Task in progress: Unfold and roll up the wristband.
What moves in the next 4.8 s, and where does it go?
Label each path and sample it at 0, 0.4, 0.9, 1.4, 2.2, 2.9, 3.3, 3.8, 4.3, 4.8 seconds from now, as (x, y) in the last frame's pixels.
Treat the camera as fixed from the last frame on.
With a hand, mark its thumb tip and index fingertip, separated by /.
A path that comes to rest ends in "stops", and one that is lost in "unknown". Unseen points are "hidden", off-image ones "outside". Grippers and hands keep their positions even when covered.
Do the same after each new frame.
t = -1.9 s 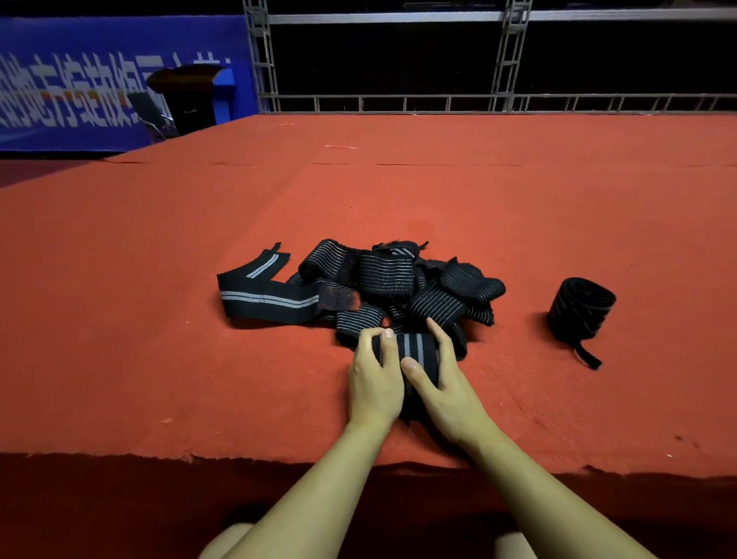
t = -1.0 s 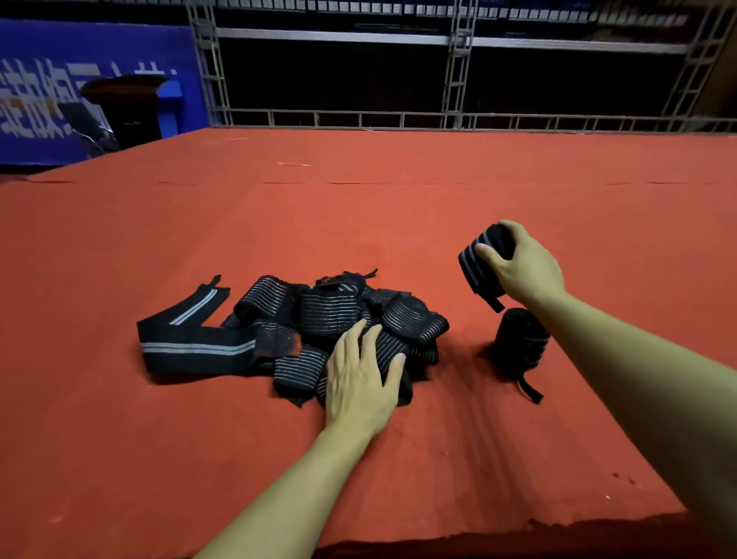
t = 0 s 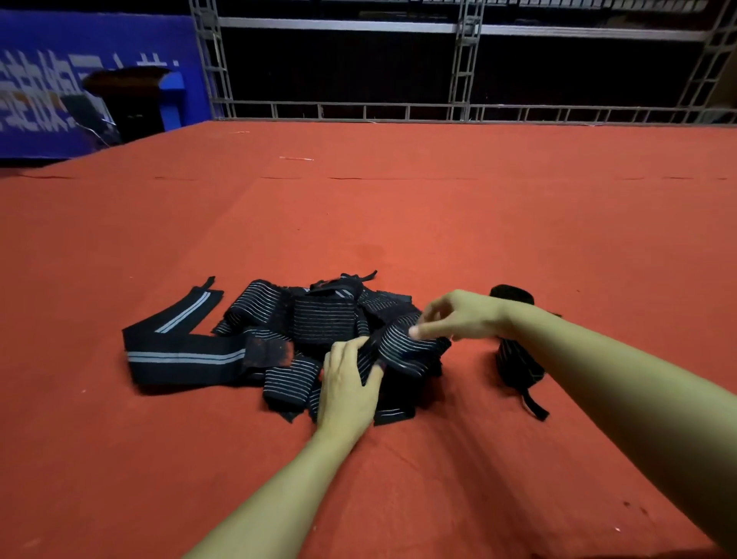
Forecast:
black pinstriped wristband: (409, 343) (380, 274) (187, 244) (261, 429) (223, 421) outside outside outside outside outside
black pinstriped wristband: hidden hidden hidden hidden hidden hidden hidden hidden (383, 360) (356, 365)
left hand: (381, 360)/(366, 340) (362, 335)/(355, 320) (240, 259)/(239, 240) (271, 375)/(290, 360) (291, 338)/(299, 336) (252, 286)/(275, 314) (230, 293)/(251, 316) (147, 347)/(154, 350) (149, 465)/(131, 448) (235, 444)/(222, 422)
right hand: (409, 331)/(421, 335) (400, 253)/(408, 270) (291, 177)/(290, 231) (367, 307)/(353, 353) (316, 302)/(300, 366) (278, 297)/(258, 306) (247, 336)/(263, 294) (300, 388)/(323, 396) (374, 435)/(415, 433) (365, 335)/(369, 334)

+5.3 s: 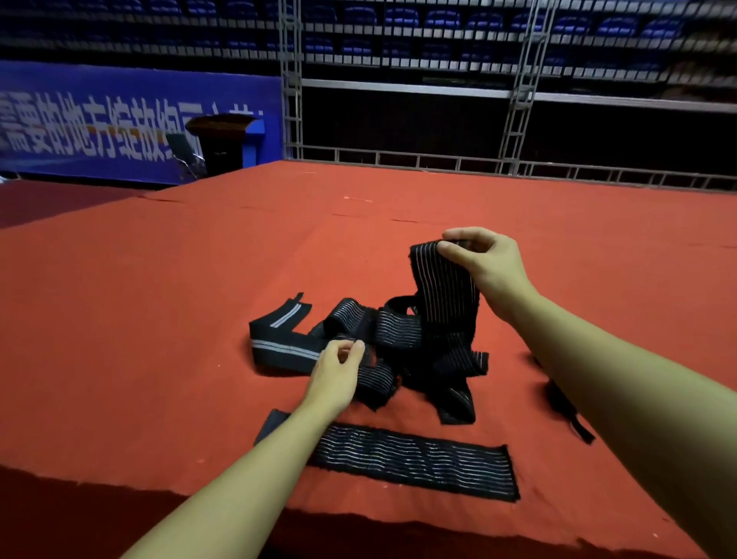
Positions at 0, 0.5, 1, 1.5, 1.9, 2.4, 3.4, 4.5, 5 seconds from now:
black pinstriped wristband: (394, 458) (394, 458) (394, 458) (394, 458) (394, 458) (394, 458) (392, 521) (401, 527) (393, 508)
black pinstriped wristband: (444, 294) (415, 259) (398, 355) (436, 415) (444, 412) (439, 449) (385, 445) stops
left hand: (360, 341)/(357, 346) (354, 286)/(385, 308) (319, 326)/(331, 324) (358, 395)/(354, 400) (375, 404)/(370, 402) (348, 391)/(340, 384) (268, 417)/(263, 428) (288, 433)/(283, 396) (289, 432)/(277, 399)
right hand: (438, 246)/(443, 241) (428, 236)/(440, 241) (444, 362)/(439, 343) (460, 399)/(467, 389) (490, 398)/(496, 388) (502, 421)/(523, 433) (485, 455)/(497, 464) (476, 463)/(478, 430) (475, 460)/(486, 443)

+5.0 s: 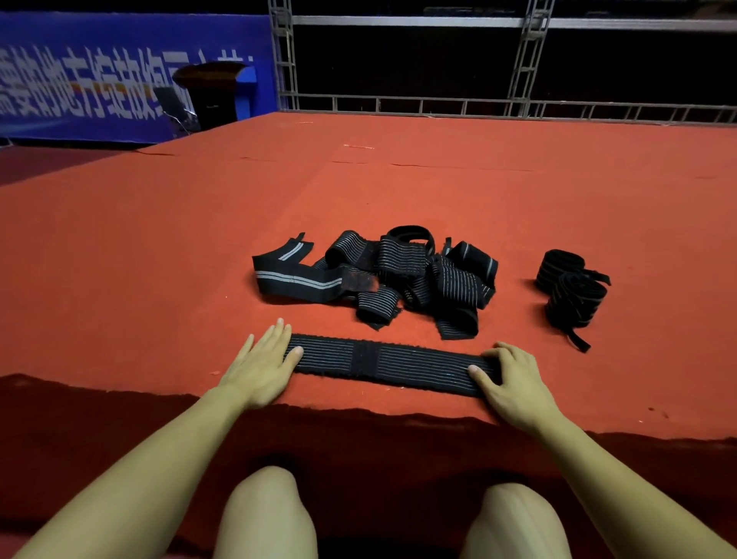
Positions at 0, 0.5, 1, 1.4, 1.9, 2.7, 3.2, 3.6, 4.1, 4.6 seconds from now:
black pinstriped wristband: (389, 365) (397, 372) (422, 243) (420, 261) (410, 286) (407, 288) (407, 292) stops
black pinstriped wristband: (386, 362) (389, 365) (398, 278) (408, 287) (411, 297) (407, 299) (406, 302) stops
left hand: (297, 349)/(285, 323) (291, 336)/(280, 344) (380, 199)/(378, 204) (394, 267)/(395, 255) (400, 353)/(406, 342) (404, 356)/(404, 356) (404, 358)/(402, 357) (403, 355)/(405, 345) (401, 354)/(404, 350) (403, 353)/(405, 343)
right hand: (472, 368)/(484, 356) (482, 349)/(481, 351) (441, 320)/(450, 334) (419, 352)/(416, 349) (426, 352)/(431, 347) (420, 359)/(420, 354) (420, 355)/(420, 356) (426, 362)/(424, 351) (424, 355)/(421, 350) (423, 356)/(418, 343)

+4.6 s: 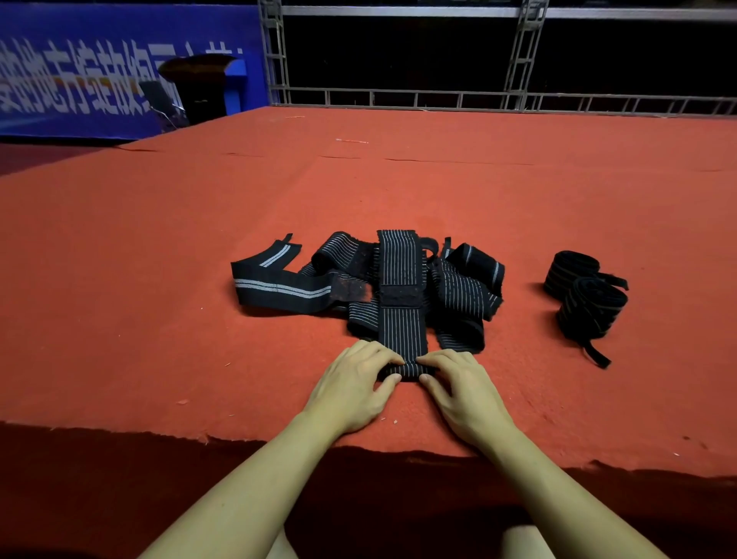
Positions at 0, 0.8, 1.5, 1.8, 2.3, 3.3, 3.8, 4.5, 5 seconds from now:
black pinstriped wristband: (402, 328) (405, 341) (404, 344) (405, 348) (407, 365) (404, 362) (407, 365) stops
black pinstriped wristband: (402, 319) (405, 327) (404, 330) (405, 334) (405, 342) (401, 351) (403, 348) (402, 357) (404, 358)
right hand: (422, 376)/(417, 360) (423, 371)/(422, 352) (421, 376)/(416, 346) (420, 378)/(418, 359) (419, 378)/(417, 375) (421, 378)/(421, 375) (419, 368)/(419, 362) stops

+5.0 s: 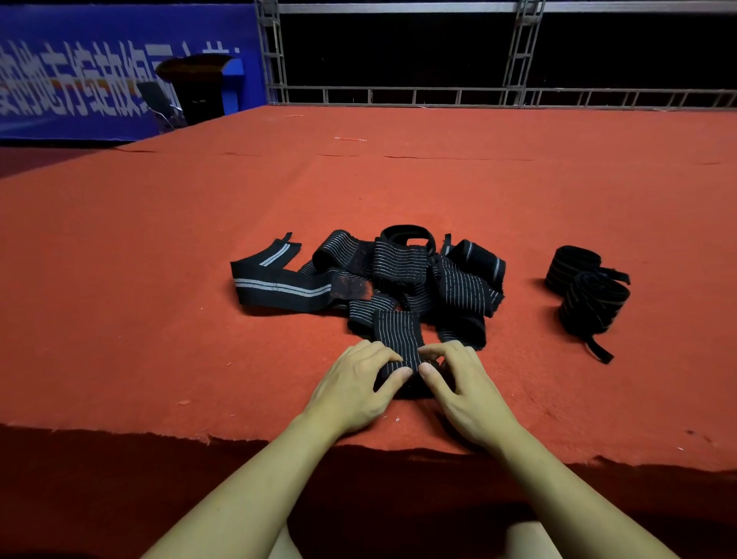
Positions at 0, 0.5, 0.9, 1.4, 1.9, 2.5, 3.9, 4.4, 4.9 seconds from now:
black pinstriped wristband: (408, 367) (402, 368) (406, 360) (407, 367) (411, 370) (406, 358) (475, 333) (548, 272) (550, 282)
black pinstriped wristband: (404, 355) (402, 363) (406, 357) (407, 364) (411, 368) (406, 358) (475, 333) (548, 272) (550, 282)
left hand: (408, 369)/(399, 365) (409, 381)/(406, 354) (407, 375)/(403, 341) (399, 363)/(399, 356) (404, 362)/(405, 351) (406, 371)/(399, 340) (431, 320)/(420, 325) (422, 327)/(401, 319) (423, 326)/(399, 316)
right hand: (423, 366)/(418, 355) (426, 363)/(416, 351) (417, 377)/(420, 341) (418, 371)/(417, 356) (422, 362)/(414, 349) (415, 377)/(418, 338) (480, 334)/(492, 319) (543, 267)/(559, 260) (536, 267)/(562, 261)

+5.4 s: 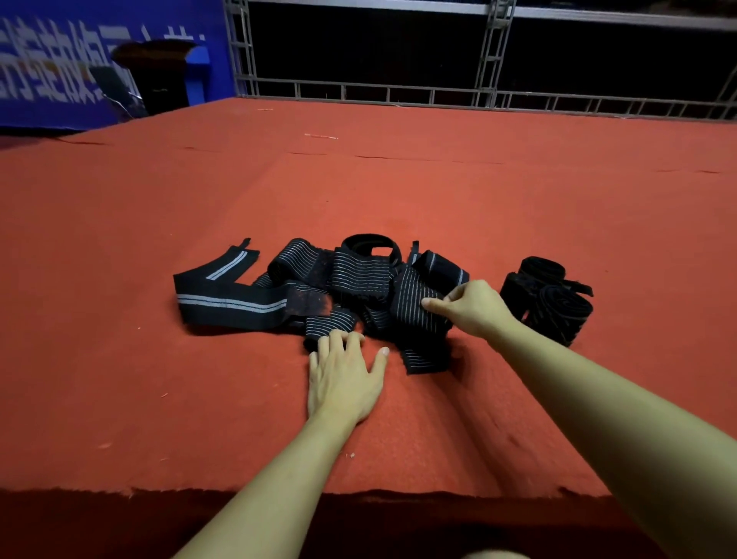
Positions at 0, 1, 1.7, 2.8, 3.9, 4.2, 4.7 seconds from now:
black pinstriped wristband: (417, 302) (360, 311) (359, 320) (322, 418) (330, 421) stops
black pinstriped wristband: (362, 275) (362, 275) (362, 275) (362, 275) (375, 273) (373, 227) (375, 176)
left hand: (384, 345)/(361, 335) (359, 269)/(372, 266) (303, 244)/(323, 256) (186, 387)/(170, 382) (294, 366)/(265, 341) (327, 281)/(317, 278) (336, 220)/(346, 243)
right hand: (422, 299)/(451, 318) (371, 194)/(383, 208) (340, 301)/(324, 268) (399, 401)/(443, 395) (400, 239)/(408, 218) (389, 197)/(398, 169) (406, 125)/(418, 96)

